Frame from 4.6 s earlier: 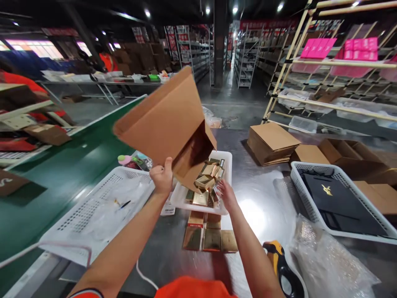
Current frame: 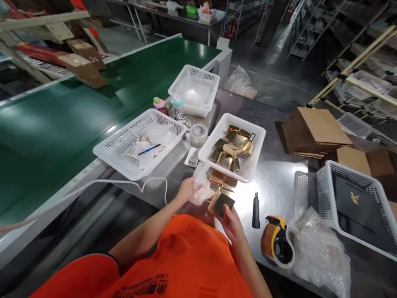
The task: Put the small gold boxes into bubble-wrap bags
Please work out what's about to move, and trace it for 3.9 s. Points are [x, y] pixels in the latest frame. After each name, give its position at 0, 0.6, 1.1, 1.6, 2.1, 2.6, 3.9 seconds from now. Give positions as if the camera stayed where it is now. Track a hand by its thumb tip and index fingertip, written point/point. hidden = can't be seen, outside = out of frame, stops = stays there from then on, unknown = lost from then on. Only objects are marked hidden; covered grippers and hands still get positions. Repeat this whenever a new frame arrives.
small gold box: [223, 205] [229, 203] [255, 208] [246, 208] [236, 208] [237, 199] [227, 202]
bubble-wrap bag: [202, 184] [200, 177] [236, 199] [225, 198] [220, 198] [221, 192] [220, 216]
left hand: [200, 186]/[198, 186] [199, 176]/[194, 179] [202, 172]/[198, 167] [224, 186]/[220, 189] [220, 185]/[217, 190] [218, 189]/[213, 195] [223, 208]/[222, 212]
right hand: [225, 205]/[224, 201] [237, 204]/[235, 202] [253, 203]/[246, 200] unknown

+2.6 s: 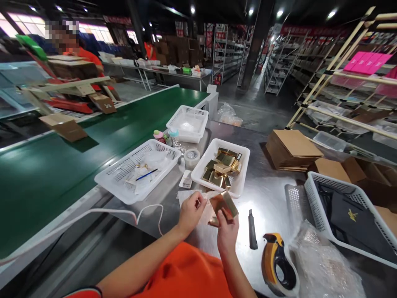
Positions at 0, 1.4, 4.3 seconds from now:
small gold box: [223, 207] [215, 213] [209, 216]
bubble-wrap bag: [208, 201] [208, 225] [208, 218]
left hand: [205, 199]/[202, 205] [209, 213]/[209, 219] unknown
right hand: [220, 212]/[224, 203] [213, 221]/[215, 205] [221, 219]/[221, 213]

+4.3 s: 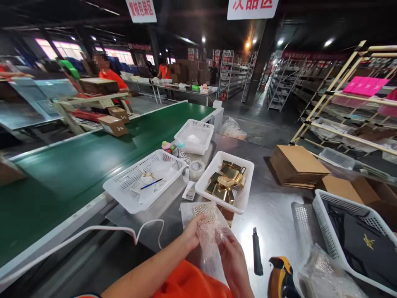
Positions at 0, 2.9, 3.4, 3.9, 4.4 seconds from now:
small gold box: [212, 232] [210, 260] [214, 261] [218, 259] [217, 253]
bubble-wrap bag: [211, 234] [214, 258] [216, 260] [221, 254] [218, 253]
right hand: [224, 236]/[224, 229] [223, 251]/[217, 241] [225, 252]/[217, 243] [227, 254]/[221, 240] [231, 244]/[225, 233]

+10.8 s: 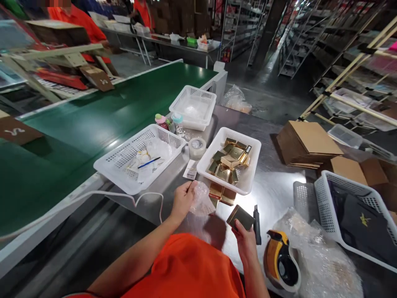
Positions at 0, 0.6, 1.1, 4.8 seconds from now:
small gold box: [240, 219] [226, 230] [238, 228] hidden
bubble-wrap bag: [202, 199] [221, 208] [222, 216] [232, 238]
left hand: [197, 182]/[193, 195] [221, 196]/[214, 209] [214, 218]/[222, 203] [231, 221]/[235, 223]
right hand: [235, 218]/[237, 214] [221, 239]/[223, 227] [234, 231]/[238, 225] [222, 233]/[219, 220]

